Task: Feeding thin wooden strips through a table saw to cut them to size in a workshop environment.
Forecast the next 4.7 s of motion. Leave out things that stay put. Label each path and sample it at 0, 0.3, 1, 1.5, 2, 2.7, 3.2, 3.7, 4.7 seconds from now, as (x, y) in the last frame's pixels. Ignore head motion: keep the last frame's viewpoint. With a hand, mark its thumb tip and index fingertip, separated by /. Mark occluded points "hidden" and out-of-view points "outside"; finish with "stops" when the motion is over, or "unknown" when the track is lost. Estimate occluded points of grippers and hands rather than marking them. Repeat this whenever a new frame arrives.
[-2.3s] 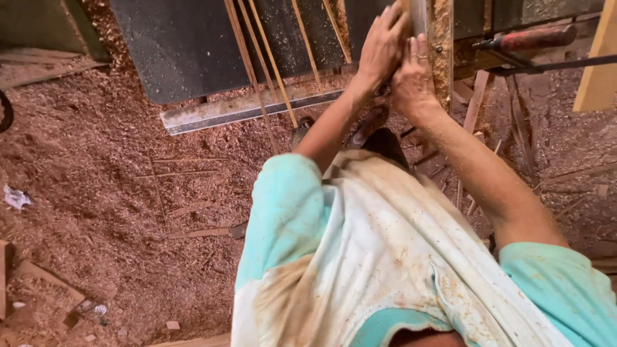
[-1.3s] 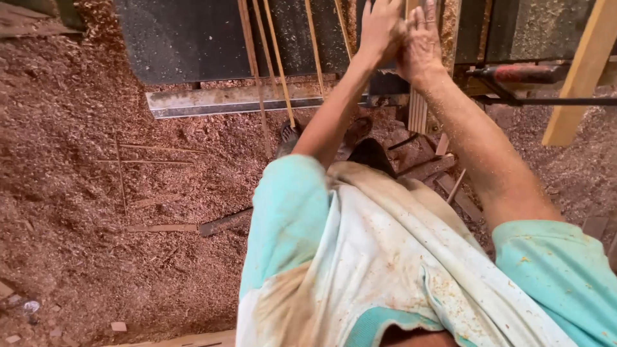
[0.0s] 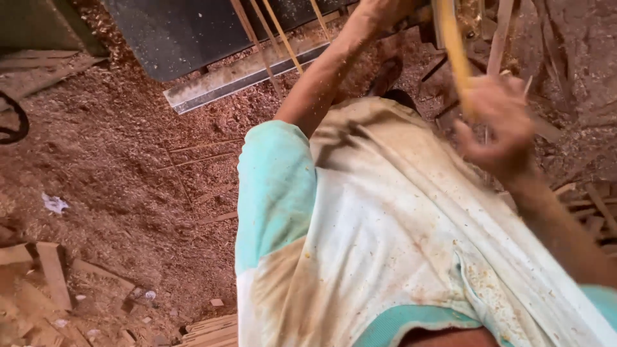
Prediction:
thin wooden strip: (453, 43) (451, 44) outside outside outside outside outside outside (426, 1)
right hand: (463, 112)/(461, 108) (466, 73)/(451, 89) (407, 84)/(408, 68) (441, 23)/outside outside outside outside outside (418, 67)/(415, 37)

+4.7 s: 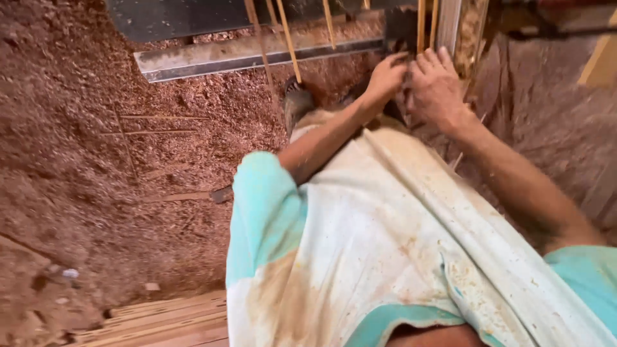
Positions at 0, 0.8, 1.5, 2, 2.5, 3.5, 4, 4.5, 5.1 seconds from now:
wide wooden board: (602, 60) (602, 60) (602, 60) (602, 60) (602, 60) (602, 60) outside outside outside
thin wooden strip: (434, 24) (390, 48) (349, 9) (441, 12) (442, 20) outside hidden hidden outside
thin wooden strip: (421, 26) (378, 56) (338, 4) outside stops
left hand: (405, 67)/(411, 52) (390, 71)/(386, 62) (385, 63)/(359, 48) (434, 73)/(435, 33) (426, 24)/outside outside unknown
right hand: (414, 85)/(416, 56) (393, 88)/(390, 87) (375, 97)/(372, 89) (432, 102)/(428, 103) (436, 79)/(435, 74) (498, 113)/(493, 108) outside (615, 89)/(606, 91) (616, 40)/(608, 30)

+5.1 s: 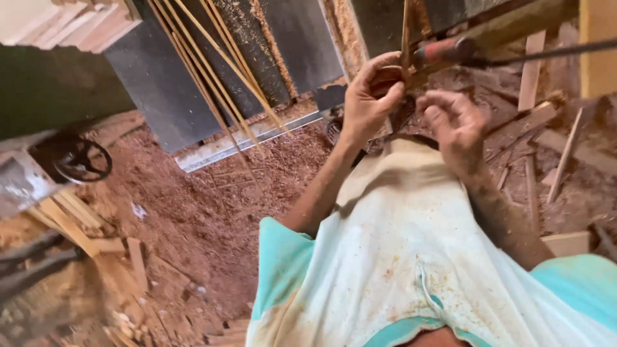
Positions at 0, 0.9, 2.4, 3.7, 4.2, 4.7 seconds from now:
wide wooden board: (600, 43) (595, 74) (334, 157) (358, 123) (353, 82) (331, 38)
thin wooden strip: (406, 34) hidden hidden hidden hidden outside
left hand: (399, 83)/(394, 52) (435, 52)/(433, 24) (298, 157)/(270, 126) (342, 124)/(320, 105) (326, 72)/(306, 55) (321, 63)/(297, 42)
right hand: (428, 110)/(424, 101) (579, 74)/outside (344, 205)/(348, 185) (350, 176)/(353, 167) (295, 180)/(299, 170) (338, 129)/(324, 97)

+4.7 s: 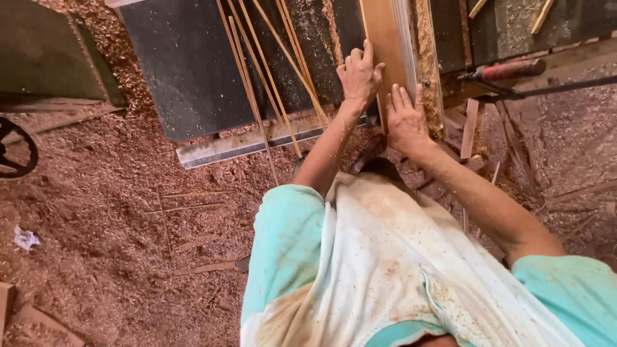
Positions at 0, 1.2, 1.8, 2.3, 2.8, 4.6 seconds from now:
wide wooden board: (385, 48) (385, 59) (387, 44) (383, 18) (382, 8) (391, 114)
bunch of thin wooden strips: (258, 77) hidden (285, 51) stops
right hand: (391, 129)/(387, 94) (397, 114)/(381, 78) (387, 98)/(382, 59) (386, 69)/(378, 44) (387, 60)/(380, 37) (396, 161)/(410, 152)

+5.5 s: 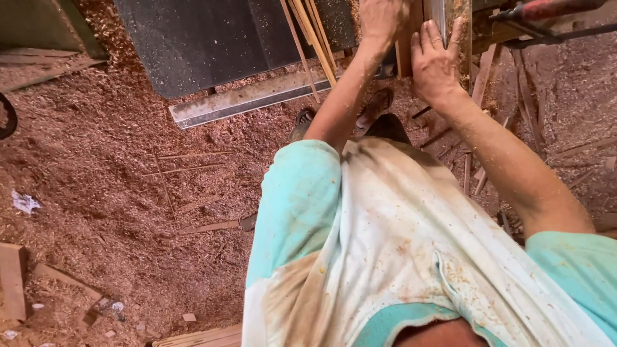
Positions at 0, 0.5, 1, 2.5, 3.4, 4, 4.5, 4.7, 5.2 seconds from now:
wide wooden board: (410, 31) outside outside outside outside outside outside (412, 41) (373, 53)
right hand: (427, 64)/(411, 32) (412, 56)/(408, 16) (414, 35)/(407, 1) outside outside outside (414, 109)/(418, 81) (436, 118)/(448, 108) (436, 106)/(435, 109)

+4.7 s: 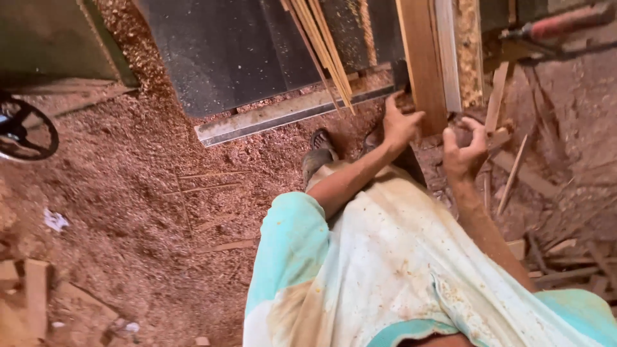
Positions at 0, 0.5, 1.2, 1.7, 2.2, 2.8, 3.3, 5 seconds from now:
wide wooden board: (420, 58) (384, 70) (360, 43) stops
narrow wooden slat: hidden (443, 78) (442, 74) (440, 60) (432, 28) (428, 10) outside hidden
left hand: (427, 112)/(402, 89) (397, 111)/(380, 88) (425, 52)/(436, 23) (420, 35)/(435, 1) (419, 18)/outside (424, 10)/outside outside unknown
right hand: (447, 129)/(459, 119) (447, 118)/(446, 121) (444, 115)/(440, 113) (425, 115)/(425, 107) (443, 82)/(429, 63) (435, 68)/(419, 39) (422, 32)/outside (559, 160)/(563, 145)

